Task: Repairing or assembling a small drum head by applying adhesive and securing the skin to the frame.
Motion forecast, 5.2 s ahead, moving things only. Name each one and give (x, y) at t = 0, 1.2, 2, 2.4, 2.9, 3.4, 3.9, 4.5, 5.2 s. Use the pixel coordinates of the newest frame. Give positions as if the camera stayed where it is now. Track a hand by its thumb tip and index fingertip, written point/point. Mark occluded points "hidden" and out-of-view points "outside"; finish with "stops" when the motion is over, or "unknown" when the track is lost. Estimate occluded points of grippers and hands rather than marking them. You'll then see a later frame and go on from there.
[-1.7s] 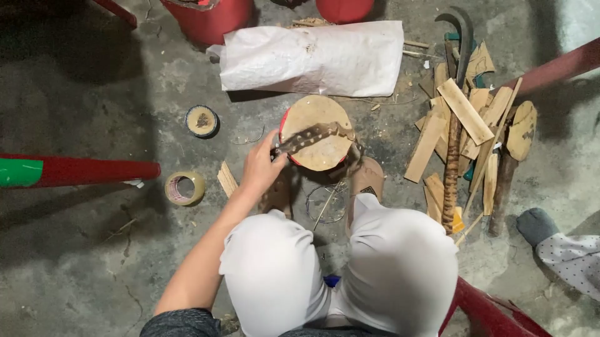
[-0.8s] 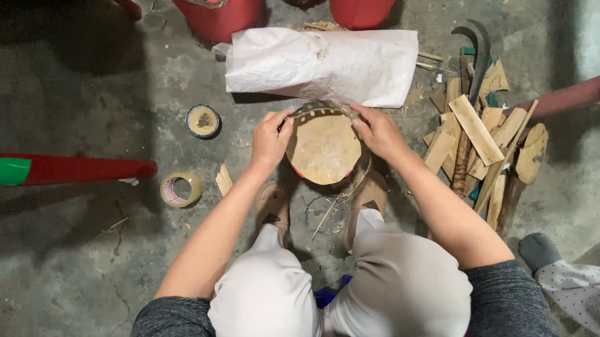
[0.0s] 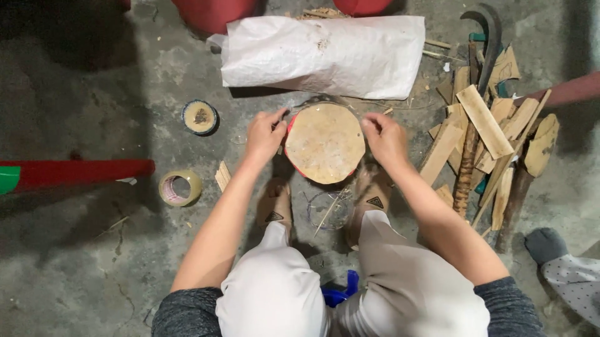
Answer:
left hand: (285, 126)/(286, 112) (280, 138)/(279, 125) (278, 149)/(277, 137) (282, 156)/(276, 140) (287, 161)/(277, 140) (292, 166)/(277, 141) (293, 167)/(278, 137) (282, 151)/(282, 135) (306, 116)/(295, 114)
right hand: (362, 124)/(362, 118) (366, 120)/(362, 112) (362, 130)/(361, 117) (362, 147)/(366, 122) (360, 158)/(368, 131) (361, 158)/(364, 146) (359, 160)/(372, 129) (359, 161)/(368, 128) (356, 164)/(371, 129)

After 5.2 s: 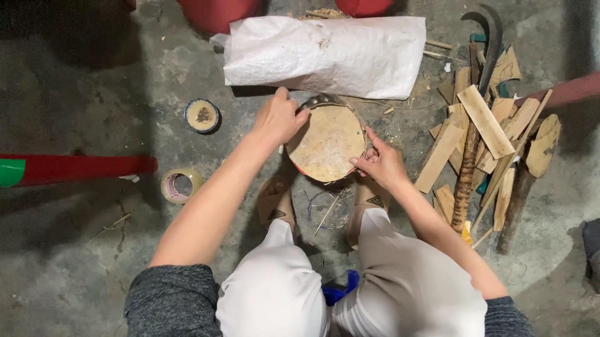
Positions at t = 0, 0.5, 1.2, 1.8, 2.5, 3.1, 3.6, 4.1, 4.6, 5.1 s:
dark perforated hide strip: (324, 99) (328, 98) (331, 99) (328, 98) (320, 99) (314, 101) (312, 94) stops
left hand: (307, 112)/(297, 111) (313, 101)/(322, 98) (310, 104)/(319, 96) (303, 107)/(310, 97) (284, 128)/(284, 112) (282, 171)/(271, 147) (285, 164)/(273, 137) (270, 165)/(267, 144) (287, 175)/(273, 148) (286, 178)/(276, 152)
right hand: (357, 162)/(372, 127) (357, 162)/(371, 128) (353, 161)/(364, 129) (361, 148)/(361, 129) (359, 146)/(359, 131) (358, 145)/(358, 129) (360, 145)/(361, 133) (359, 146)/(360, 133) (350, 166)/(366, 140) (339, 185)/(348, 146)

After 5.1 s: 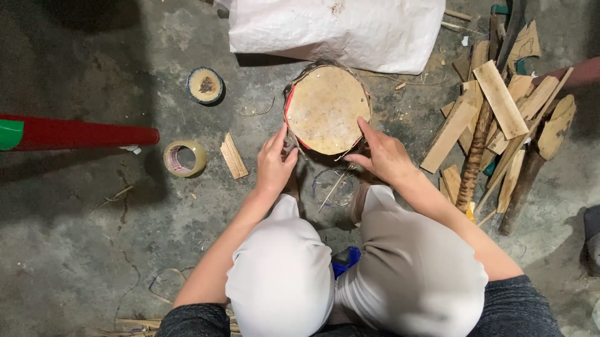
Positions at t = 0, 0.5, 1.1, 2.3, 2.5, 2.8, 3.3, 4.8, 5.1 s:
left hand: (294, 151)/(285, 124) (302, 151)/(287, 125) (307, 153)/(290, 129) (308, 150)/(283, 98) (308, 148)/(284, 98) (308, 146)/(284, 97) (307, 144)/(279, 108) (333, 156)/(284, 98) (329, 154)/(285, 98)
right hand: (349, 160)/(360, 120) (342, 160)/(360, 119) (341, 160)/(358, 121) (334, 153)/(358, 103) (333, 154)/(356, 107) (333, 154)/(357, 107) (333, 153)/(360, 102) (336, 157)/(349, 115) (342, 156)/(360, 111)

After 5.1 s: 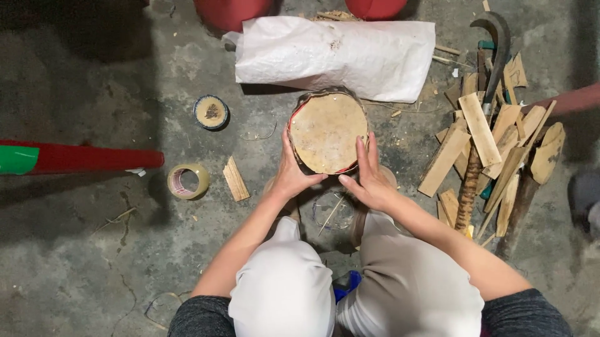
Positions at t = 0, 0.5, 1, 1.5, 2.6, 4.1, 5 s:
dark perforated hide strip: (329, 90) (314, 92) (320, 94) (320, 93) (328, 91) (331, 92) (342, 90)
right hand: (340, 180)/(356, 137) (316, 113)/(311, 83) (324, 94)/(325, 83) (320, 93)/(319, 88) (370, 147)/(377, 133) (341, 178)/(370, 135) (340, 180)/(377, 135)

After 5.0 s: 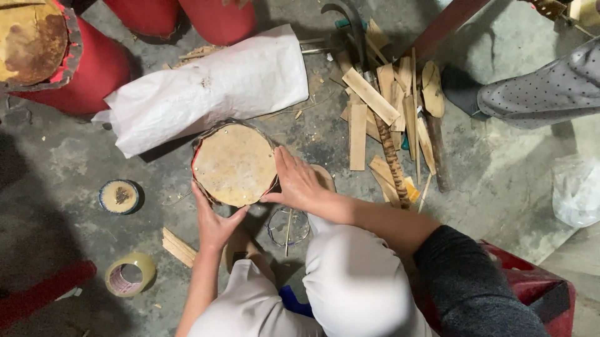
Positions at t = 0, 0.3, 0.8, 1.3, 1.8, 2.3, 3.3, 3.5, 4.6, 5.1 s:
dark perforated hide strip: (223, 124) (223, 125) (227, 125) (228, 126) (228, 125) (227, 125) (235, 124) (233, 124) (217, 134) (218, 135)
right hand: (263, 205)/(277, 149) (264, 204)/(268, 141) (261, 204)/(260, 151) (261, 207)/(259, 154) (259, 208)/(258, 154) (260, 205)/(264, 148) (264, 205)/(266, 148) (265, 201)/(272, 142) (211, 138)/(213, 133) (213, 139)/(220, 139)

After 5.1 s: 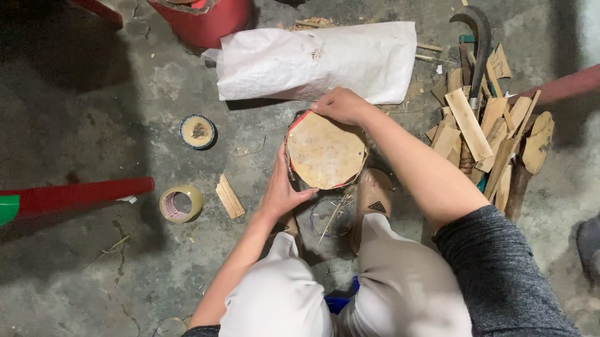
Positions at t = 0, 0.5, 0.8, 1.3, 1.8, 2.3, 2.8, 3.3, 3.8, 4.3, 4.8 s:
right hand: (309, 109)/(312, 111) (312, 104)/(311, 101) (318, 105)/(321, 102) (310, 109)/(318, 98) (352, 100)/(353, 105) (352, 119)/(351, 123) (352, 119)/(351, 119) (362, 120)/(359, 117) (367, 155)/(369, 143) (369, 157)/(368, 144) (363, 175)/(372, 147)

